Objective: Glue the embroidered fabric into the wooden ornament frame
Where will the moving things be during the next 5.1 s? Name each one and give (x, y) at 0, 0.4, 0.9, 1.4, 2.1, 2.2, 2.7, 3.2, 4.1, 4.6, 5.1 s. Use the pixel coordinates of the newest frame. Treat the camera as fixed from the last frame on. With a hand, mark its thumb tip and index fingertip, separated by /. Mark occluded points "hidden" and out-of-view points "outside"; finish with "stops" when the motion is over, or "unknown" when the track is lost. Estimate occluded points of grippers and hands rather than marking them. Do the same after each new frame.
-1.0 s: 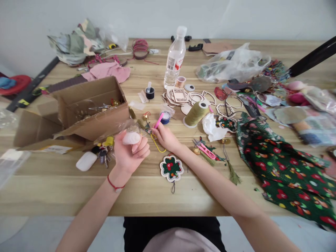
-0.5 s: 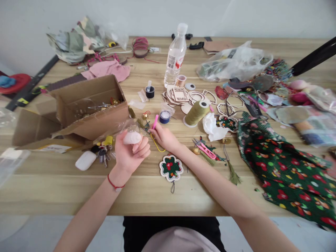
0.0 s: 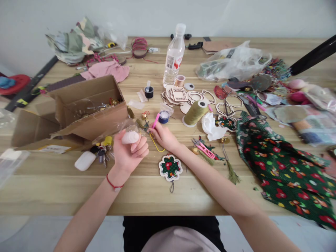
pink pen tool: (155, 122) (157, 121) (156, 121) (157, 123) (156, 130) (156, 130) (162, 132) (184, 156) (173, 189) (171, 190) (168, 183)
right hand: (149, 129)/(148, 129) (150, 128)/(149, 129) (149, 129)/(148, 128) (150, 128)/(149, 130) (149, 130)/(146, 131) (150, 130)/(146, 130) (153, 126)/(148, 122) (172, 148)/(165, 139) (165, 187)/(156, 182) (162, 193)/(156, 186) (164, 187)/(156, 180)

